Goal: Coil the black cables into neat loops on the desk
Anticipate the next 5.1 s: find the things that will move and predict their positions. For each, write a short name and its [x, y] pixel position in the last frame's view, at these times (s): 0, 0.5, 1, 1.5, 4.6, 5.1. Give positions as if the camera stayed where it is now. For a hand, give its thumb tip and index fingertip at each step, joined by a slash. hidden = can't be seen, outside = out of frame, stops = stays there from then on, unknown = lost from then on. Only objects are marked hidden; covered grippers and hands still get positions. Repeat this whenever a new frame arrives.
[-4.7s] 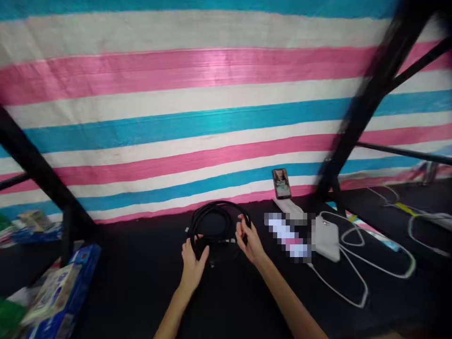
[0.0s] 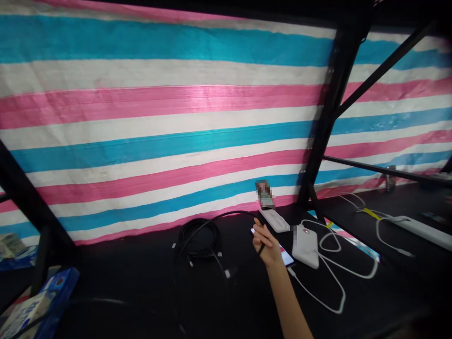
black cable: [205, 254] [193, 265] [186, 271] [208, 253] hidden hidden
right hand: [262, 224]/[258, 222] [265, 218]/[261, 216] [254, 220]/[248, 217] [231, 227]/[224, 224] unknown

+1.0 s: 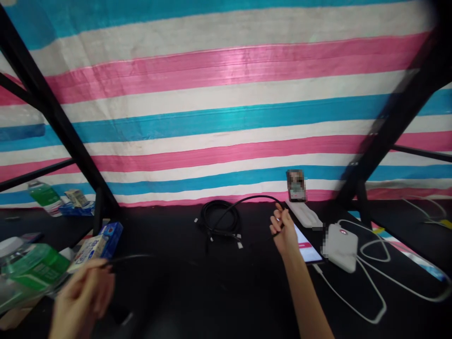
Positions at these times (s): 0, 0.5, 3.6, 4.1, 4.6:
black cable: [208, 243] [231, 232] hidden hidden [225, 288]
right hand: [285, 209]/[278, 205] [257, 213]/[248, 208] unknown

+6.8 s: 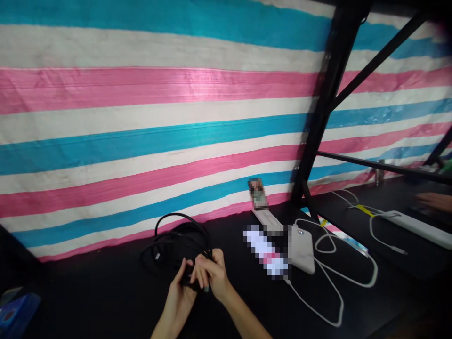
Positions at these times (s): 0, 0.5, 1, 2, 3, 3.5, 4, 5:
black cable: [177, 250] [207, 266] [203, 270] [213, 281] [213, 281] [215, 280] [214, 281] [169, 256]
left hand: [190, 263]/[192, 259] [189, 259]/[194, 270] [194, 262]/[196, 273] [192, 262]/[196, 272] [195, 262]/[198, 274] [195, 261]/[198, 273] [195, 262]/[197, 271] [151, 254]/[155, 256]
right hand: [197, 255]/[205, 280] [251, 197]/[255, 196] [252, 196]/[255, 195] [212, 242]/[215, 256] [223, 211]/[218, 209] [224, 229]/[221, 225] [224, 229]/[223, 226] [170, 238]/[168, 234]

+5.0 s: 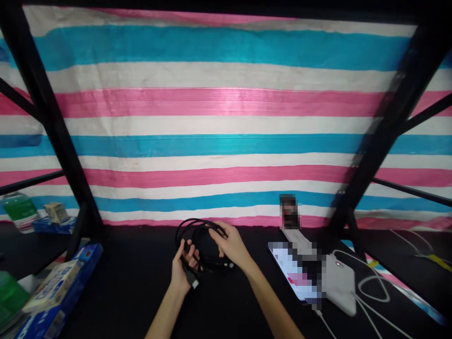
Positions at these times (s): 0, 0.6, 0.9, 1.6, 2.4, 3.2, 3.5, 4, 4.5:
black cable: [203, 245] [217, 247] [222, 258] [225, 266] [207, 252] [210, 243] stops
left hand: [187, 239]/[189, 243] [203, 243]/[196, 264] [213, 254]/[200, 273] [212, 249]/[216, 248] [187, 243]/[181, 263] [198, 244]/[197, 250] [197, 243]/[200, 248] [200, 246]/[198, 242] [197, 248]/[196, 249]
right hand: [210, 229]/[206, 225] [228, 233]/[229, 227] [225, 243]/[227, 237] [229, 243]/[230, 249] [220, 244]/[223, 255] [227, 238]/[228, 246] [228, 237]/[226, 237] [228, 241]/[228, 232] [229, 241]/[231, 233]

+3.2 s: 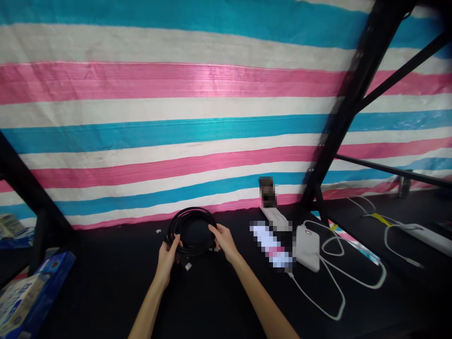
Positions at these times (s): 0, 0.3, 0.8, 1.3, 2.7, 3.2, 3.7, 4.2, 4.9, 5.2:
left hand: [180, 236]/[180, 241] [178, 235]/[183, 239] [182, 237]/[181, 234] [180, 240]/[180, 241] [171, 237]/[174, 245] [163, 239]/[161, 252] [166, 241]/[167, 252] [169, 240]/[167, 254] [164, 241]/[161, 254] [166, 240]/[163, 253]
right hand: [209, 225]/[211, 233] [210, 225]/[209, 224] [211, 228]/[211, 220] [212, 228]/[214, 220] [218, 228]/[217, 224] [226, 228]/[223, 225] [223, 231]/[220, 227] stops

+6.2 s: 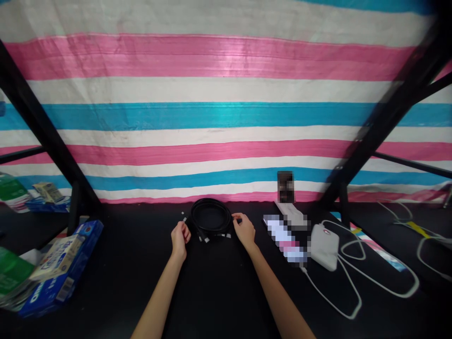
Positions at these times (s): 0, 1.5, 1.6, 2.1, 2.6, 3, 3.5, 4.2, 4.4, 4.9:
black cable: [211, 217] [211, 217] [211, 217] [209, 217] [208, 217] [180, 227] [139, 234] [142, 208] [180, 276] [191, 283]
coiled black cable bundle: [210, 219] [210, 219] [210, 219] [210, 219] [207, 221] [174, 229] [134, 237] [138, 234] stops
left hand: [185, 220]/[182, 231] [205, 230]/[203, 224] [207, 232]/[207, 225] [206, 235]/[207, 224] [214, 238]/[210, 230] [175, 246]/[170, 241] [127, 259]/[130, 253] [141, 246]/[152, 233] [189, 292]/[197, 280] [167, 267]/[163, 255]
right hand: [236, 219]/[233, 216] [237, 219]/[234, 215] [237, 220]/[234, 215] [235, 220]/[232, 216] [235, 221]/[232, 217] [234, 221]/[232, 218] [232, 221]/[232, 219] [229, 221]/[228, 219] [223, 225]/[217, 242] [213, 245]/[213, 248]

